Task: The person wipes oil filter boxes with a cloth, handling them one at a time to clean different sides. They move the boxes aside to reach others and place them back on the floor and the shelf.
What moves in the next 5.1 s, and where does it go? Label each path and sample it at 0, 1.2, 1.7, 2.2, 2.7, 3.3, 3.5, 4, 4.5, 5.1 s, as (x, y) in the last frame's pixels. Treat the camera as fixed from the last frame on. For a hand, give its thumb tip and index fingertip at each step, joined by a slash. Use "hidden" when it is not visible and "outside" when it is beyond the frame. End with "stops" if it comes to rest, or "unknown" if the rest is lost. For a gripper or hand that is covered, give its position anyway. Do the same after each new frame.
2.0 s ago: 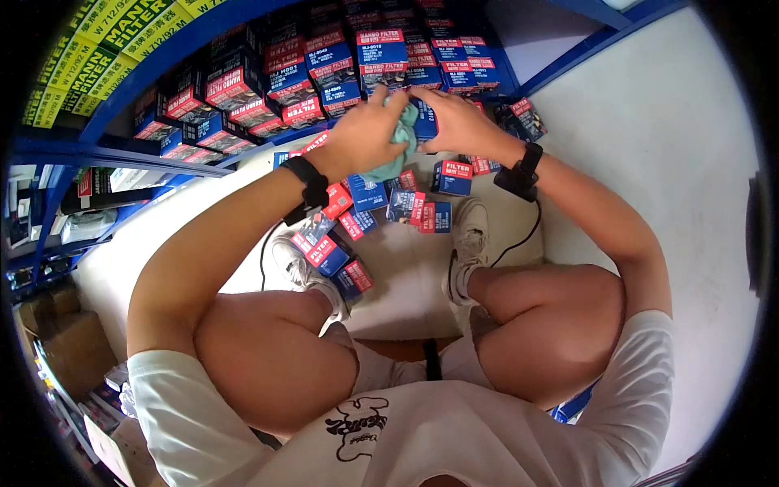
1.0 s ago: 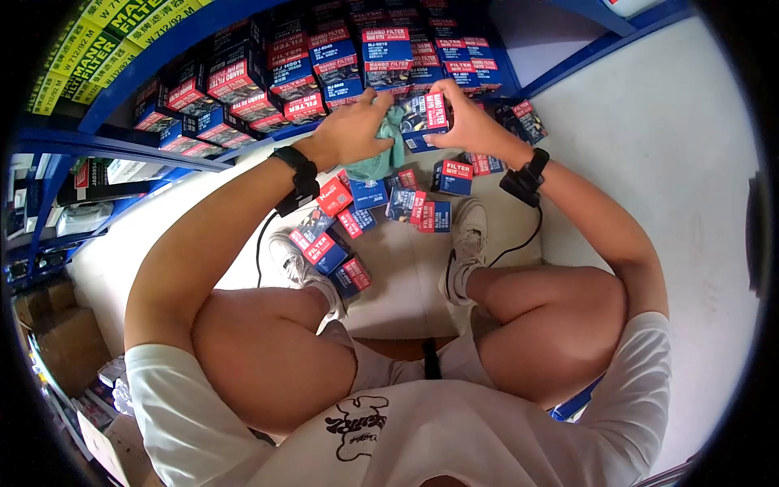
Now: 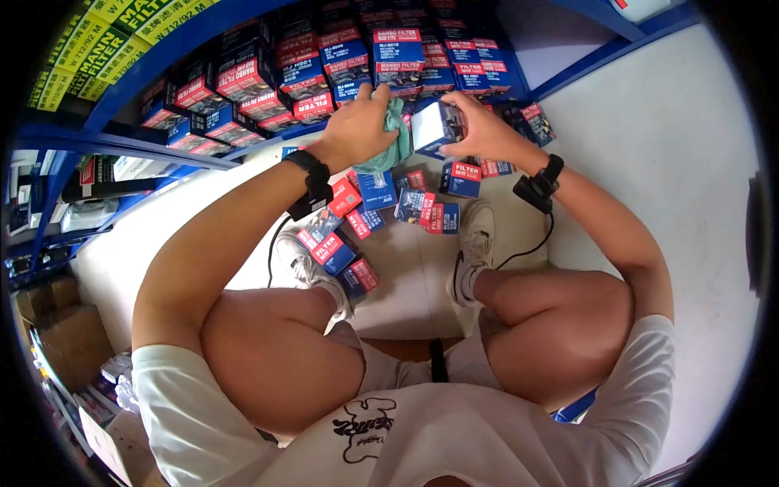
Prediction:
green cloth: (389, 141) (418, 148) (400, 144) (404, 150) (404, 154) stops
blue and red oil filter box: (437, 127) (449, 118) (446, 126) (477, 123) (493, 155) (496, 154) (497, 152) (503, 128) (499, 103) (504, 99)
left hand: (390, 127)/(381, 91) (424, 137)/(423, 97) (401, 133)/(397, 97) (407, 138)/(403, 100) (408, 142)/(405, 105) (406, 142)/(404, 106) (407, 145)/(405, 108) (407, 142)/(403, 105) (402, 142)/(398, 103) (400, 145)/(398, 107)
right hand: (442, 149)/(440, 99) (452, 138)/(437, 92) (451, 137)/(446, 93) (488, 138)/(483, 93) (505, 172)/(489, 133) (506, 168)/(493, 119) (508, 169)/(498, 120) (500, 144)/(508, 113) (507, 113)/(505, 81) (507, 112)/(521, 89)

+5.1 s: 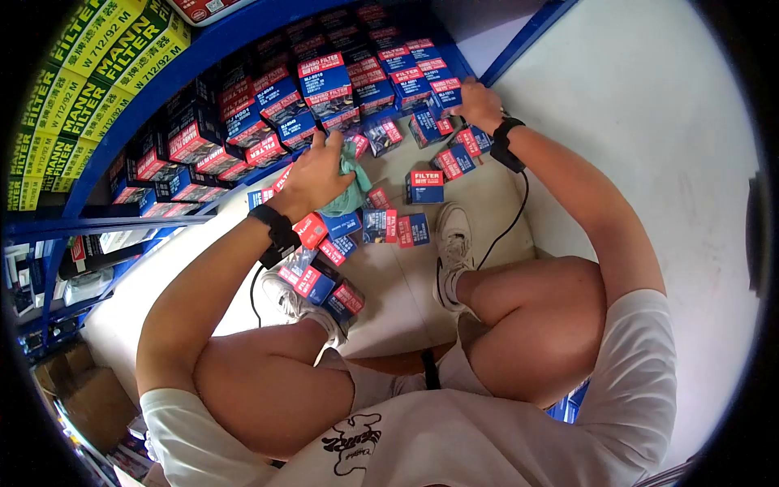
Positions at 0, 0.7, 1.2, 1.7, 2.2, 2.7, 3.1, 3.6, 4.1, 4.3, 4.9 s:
green cloth: (349, 183) (350, 184) (349, 185) (348, 186) (348, 187) (347, 187) (348, 186) (347, 186) (343, 184) (333, 186) (330, 183)
blue and red oil filter box: (449, 96) (449, 95) (446, 88) (447, 87) (449, 84) (444, 82) (438, 78) stops
left hand: (346, 172)/(336, 135) (346, 172)/(336, 135) (347, 173)/(336, 134) (344, 175)/(333, 138) (344, 175)/(334, 138) (343, 175)/(333, 137) (343, 177)/(334, 138) (341, 179)/(330, 140) (336, 181)/(325, 142) (323, 180)/(311, 142) (323, 179)/(311, 141)
right hand: (455, 108)/(464, 81) (452, 98)/(467, 93) (432, 108)/(453, 106) (432, 107)/(449, 105) (435, 100)/(448, 105) (438, 108)/(441, 107) (444, 110)/(436, 90) (434, 120)/(435, 117) (399, 152)/(379, 134) (401, 159)/(380, 135) (404, 155)/(381, 150)

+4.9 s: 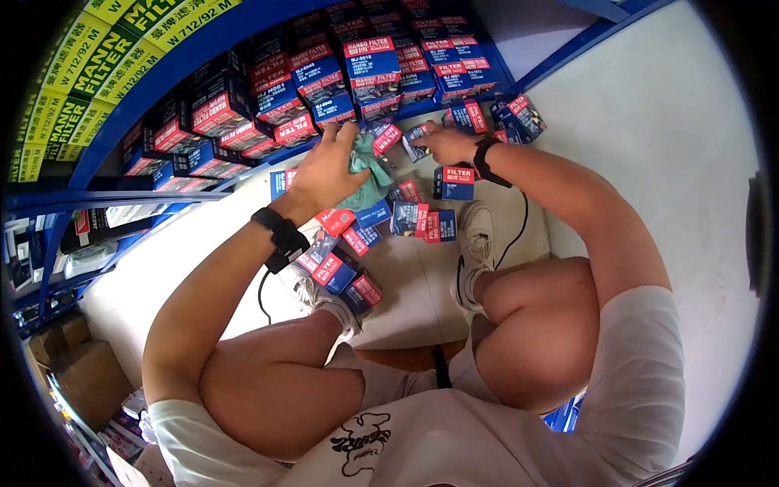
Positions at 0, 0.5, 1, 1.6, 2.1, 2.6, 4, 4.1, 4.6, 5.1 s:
green cloth: (369, 172) (362, 173) (363, 188) (371, 202) (375, 201) (377, 202) (378, 194) (380, 188) (390, 158) (389, 150)
blue and red oil filter box: (419, 141) (415, 143) (414, 141) (423, 145) (446, 151) (459, 167) (457, 171) (454, 167) (418, 158) (414, 153)
left hand: (362, 167)/(352, 126) (355, 170)/(344, 128) (360, 191)/(360, 150) (367, 203)/(368, 159) (380, 195)/(383, 157) (378, 200)/(380, 159) (371, 198)/(384, 158) (372, 193)/(379, 152) (388, 166)/(387, 118) (386, 161)/(383, 109)
right hand: (438, 150)/(414, 142) (429, 149)/(417, 136) (428, 158)/(422, 125) (438, 153)/(421, 127) (458, 160)/(445, 134) (472, 178)/(457, 147) (461, 184)/(452, 152) (459, 180)/(447, 148) (416, 175)/(406, 130) (410, 172)/(398, 122)

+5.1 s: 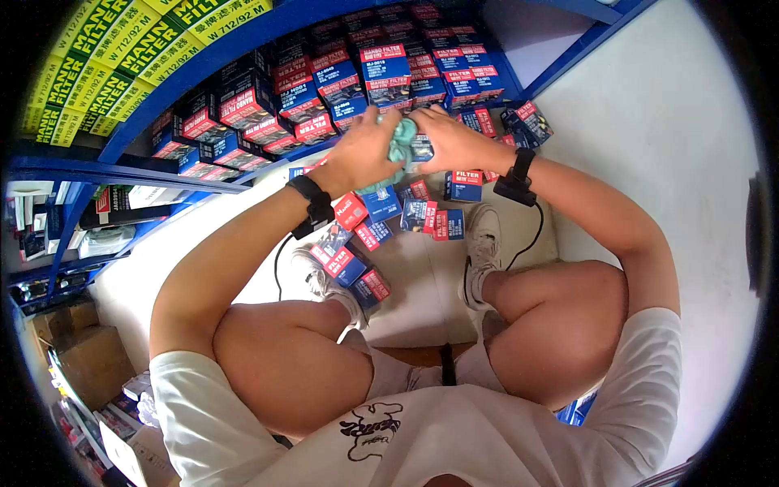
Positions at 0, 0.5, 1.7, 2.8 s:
blue and red oil filter box: (420, 145) (421, 141) (420, 130) (418, 126)
right hand: (418, 167)/(408, 121) (417, 163)/(408, 115) (423, 157)/(415, 107) (413, 151)/(401, 105)

